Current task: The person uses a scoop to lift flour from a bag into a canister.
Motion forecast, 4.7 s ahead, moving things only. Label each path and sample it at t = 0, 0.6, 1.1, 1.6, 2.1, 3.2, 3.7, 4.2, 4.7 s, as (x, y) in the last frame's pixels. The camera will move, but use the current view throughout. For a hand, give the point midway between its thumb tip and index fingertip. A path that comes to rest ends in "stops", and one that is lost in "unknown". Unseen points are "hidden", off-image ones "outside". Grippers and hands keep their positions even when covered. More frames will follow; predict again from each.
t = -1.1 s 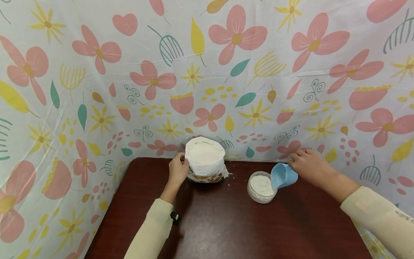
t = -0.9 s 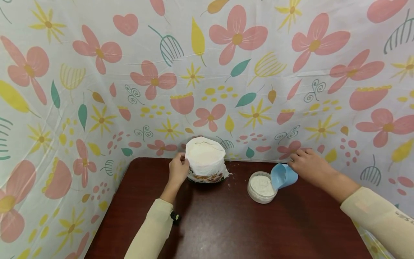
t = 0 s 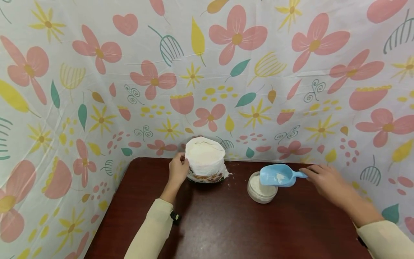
light blue plastic scoop: (281, 176) (281, 176) (278, 174) (269, 166) (261, 155) (238, 145) (231, 143) (227, 144) (225, 144)
right hand: (308, 173) (312, 185) (308, 184) (299, 174) (293, 161) (266, 141) (255, 135) (246, 135) (241, 132)

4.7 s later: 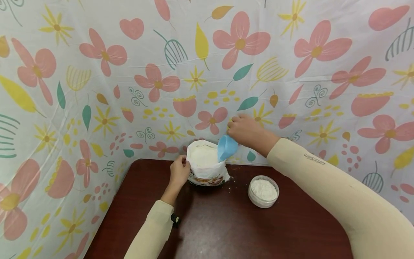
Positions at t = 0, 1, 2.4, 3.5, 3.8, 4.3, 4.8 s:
light blue plastic scoop: (227, 147) (223, 151) (220, 153) (217, 153) (217, 153) (215, 154) (213, 154)
right hand: (242, 135) (231, 138) (233, 144) (232, 145) (232, 146) (232, 148) (231, 153)

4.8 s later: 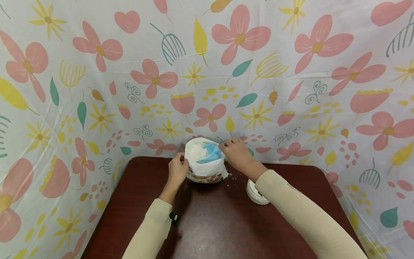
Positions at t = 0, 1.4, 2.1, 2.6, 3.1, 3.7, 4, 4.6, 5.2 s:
light blue plastic scoop: (212, 152) (213, 150) (218, 147) (220, 148) (221, 148) (231, 152) (240, 155) (261, 162) (274, 172)
right hand: (230, 150) (236, 144) (243, 147) (245, 150) (248, 151) (259, 156) (268, 160) (292, 170) (304, 178)

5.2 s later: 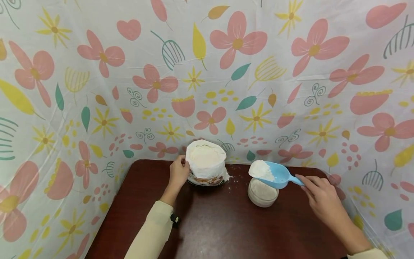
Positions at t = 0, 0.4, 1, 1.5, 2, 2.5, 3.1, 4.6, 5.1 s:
light blue plastic scoop: (274, 174) (280, 182) (279, 185) (279, 185) (280, 185) (278, 183) (278, 180) (280, 179) (274, 178)
right hand: (304, 180) (311, 186) (307, 184) (304, 184) (304, 182) (299, 176) (297, 171) (296, 169) (294, 169)

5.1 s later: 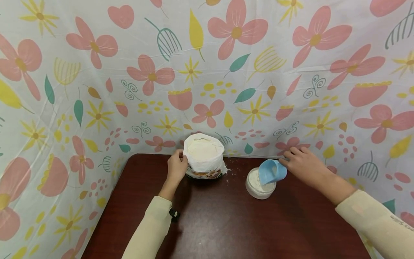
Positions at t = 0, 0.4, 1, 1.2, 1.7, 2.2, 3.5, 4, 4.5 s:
light blue plastic scoop: (272, 171) (276, 169) (276, 168) (277, 166) (275, 167) (280, 164) (290, 175) stops
right hand: (292, 162) (294, 161) (295, 160) (300, 158) (306, 169) (310, 179) (306, 193) (304, 195) (303, 196)

